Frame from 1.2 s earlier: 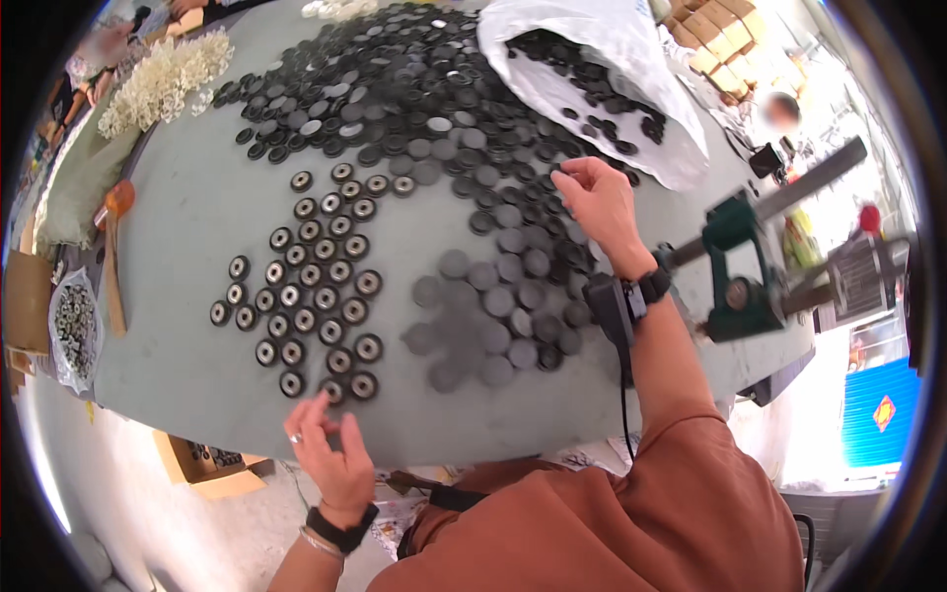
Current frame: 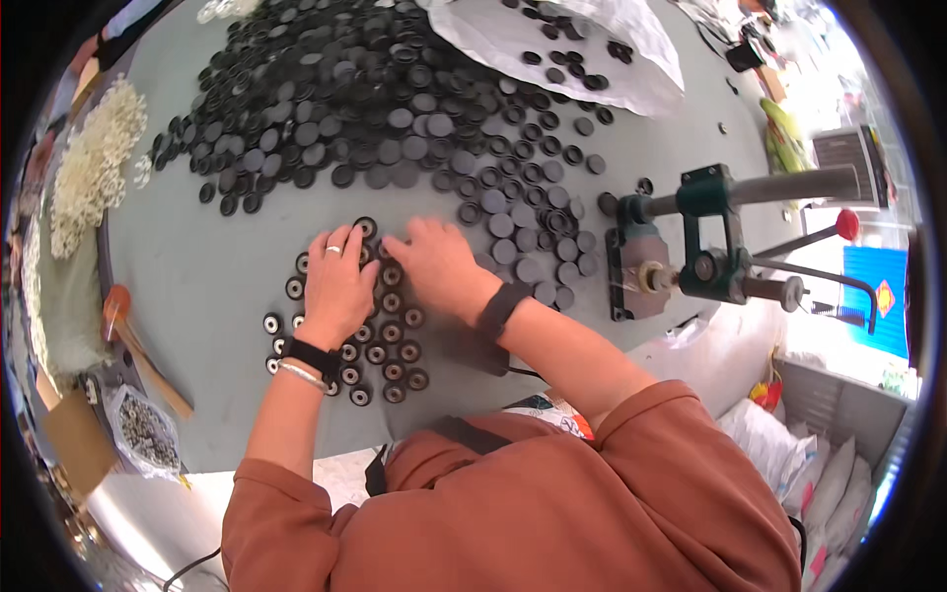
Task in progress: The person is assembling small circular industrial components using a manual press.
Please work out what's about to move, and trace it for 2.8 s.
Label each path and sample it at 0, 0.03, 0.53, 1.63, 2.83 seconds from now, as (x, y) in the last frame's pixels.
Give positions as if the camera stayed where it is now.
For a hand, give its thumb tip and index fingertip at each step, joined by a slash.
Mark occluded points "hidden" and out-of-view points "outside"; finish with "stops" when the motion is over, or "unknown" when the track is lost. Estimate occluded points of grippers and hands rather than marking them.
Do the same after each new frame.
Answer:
bunch of black plastic caps: (348, 152) (348, 152) (348, 152) (280, 179) (308, 118)
left hand: (371, 263)/(360, 226) (374, 264)/(364, 228) (460, 229)/(468, 187) (292, 228)/(281, 192) (462, 237)/(485, 206)
right hand: (411, 263)/(397, 241) (418, 268)/(404, 245) (572, 190)/(585, 166) (325, 203)/(313, 160) (575, 208)/(556, 184)

